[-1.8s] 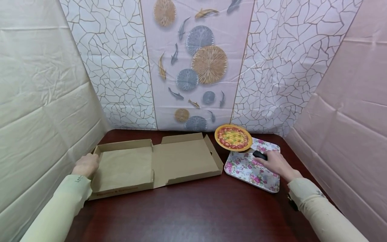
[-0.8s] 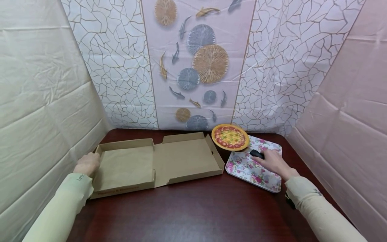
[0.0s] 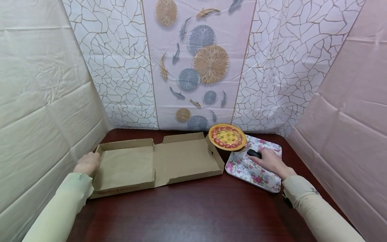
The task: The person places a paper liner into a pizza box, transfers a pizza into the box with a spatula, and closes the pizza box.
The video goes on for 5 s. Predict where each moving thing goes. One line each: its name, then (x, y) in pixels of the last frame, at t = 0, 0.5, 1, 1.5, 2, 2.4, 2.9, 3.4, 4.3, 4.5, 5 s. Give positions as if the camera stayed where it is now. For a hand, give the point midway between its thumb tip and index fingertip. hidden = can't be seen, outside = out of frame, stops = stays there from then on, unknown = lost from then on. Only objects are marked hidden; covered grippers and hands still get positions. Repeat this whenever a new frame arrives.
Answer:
round toy pizza: (227, 137) (225, 136) (223, 137) (220, 136) (219, 136) (216, 136) (211, 136) (209, 135) (203, 135) (203, 135) (200, 135)
metal spatula with black handle: (246, 151) (244, 149) (242, 150) (239, 149) (238, 149) (235, 149) (231, 148) (229, 148) (223, 146) (223, 146) (219, 146)
right hand: (257, 159) (254, 158) (253, 159) (251, 158) (249, 158) (246, 157) (242, 156) (239, 156) (233, 155) (233, 155) (230, 155)

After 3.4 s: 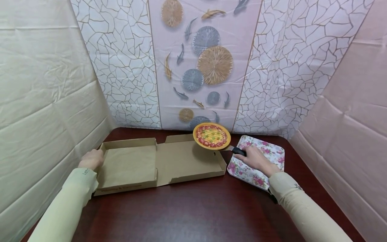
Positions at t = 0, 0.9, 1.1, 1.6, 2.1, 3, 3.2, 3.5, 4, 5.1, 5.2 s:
round toy pizza: (212, 136) (206, 135) (206, 135) (203, 135) (199, 136) (193, 136) (192, 135) (190, 135) (187, 135) (181, 136) (181, 137)
metal spatula with black handle: (232, 149) (226, 147) (226, 147) (222, 147) (219, 147) (213, 147) (212, 147) (210, 146) (207, 146) (202, 147) (202, 148)
right hand: (242, 157) (236, 156) (236, 156) (233, 156) (229, 156) (224, 155) (222, 154) (220, 153) (218, 153) (212, 154) (212, 154)

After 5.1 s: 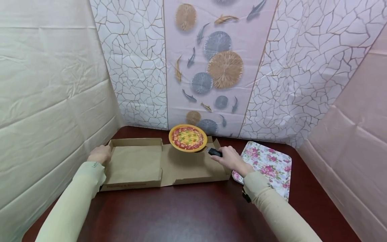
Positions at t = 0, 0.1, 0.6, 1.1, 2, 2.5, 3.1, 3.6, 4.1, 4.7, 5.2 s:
round toy pizza: (188, 138) (188, 138) (186, 138) (183, 137) (177, 138) (171, 136) (165, 137) (162, 136) (159, 137) (156, 138) (152, 138)
metal spatula with black handle: (208, 150) (208, 151) (206, 151) (203, 149) (197, 150) (192, 148) (186, 149) (183, 148) (180, 149) (176, 149) (173, 149)
right hand: (218, 158) (218, 158) (217, 158) (214, 156) (208, 157) (203, 155) (198, 156) (194, 156) (191, 156) (188, 156) (184, 156)

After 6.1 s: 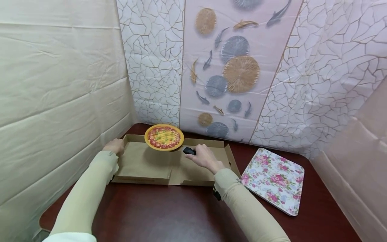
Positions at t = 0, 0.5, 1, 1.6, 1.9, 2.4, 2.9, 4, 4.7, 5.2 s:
round toy pizza: (164, 137) (165, 138) (162, 138) (160, 139) (159, 139) (156, 139) (152, 142) (148, 146) (145, 149) (145, 151)
metal spatula with black handle: (183, 149) (183, 150) (180, 149) (177, 151) (176, 150) (173, 150) (169, 152) (164, 156) (162, 159) (161, 160)
right hand: (194, 157) (193, 157) (191, 157) (188, 158) (187, 158) (185, 158) (181, 159) (176, 162) (174, 164) (173, 165)

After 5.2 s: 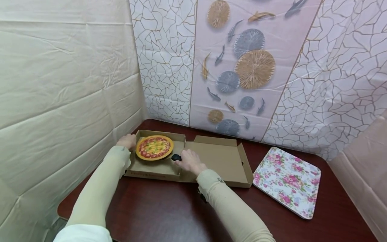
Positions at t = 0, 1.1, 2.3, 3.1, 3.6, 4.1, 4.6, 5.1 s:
right hand: (183, 162) (181, 164) (178, 158) (178, 155) (179, 155) (180, 155) stops

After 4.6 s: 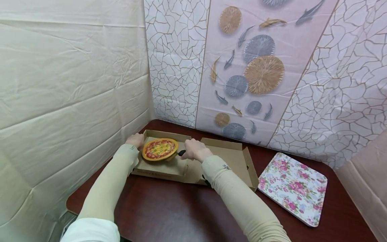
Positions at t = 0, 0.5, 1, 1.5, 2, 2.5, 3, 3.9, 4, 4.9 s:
metal spatula with black handle: (177, 154) (178, 155) (180, 156) (181, 156) (182, 156) (181, 157) (182, 157) (183, 158) stops
right hand: (188, 156) (189, 157) (192, 158) (194, 159) (194, 159) (194, 158) (195, 158) (198, 158) (198, 158) (201, 159)

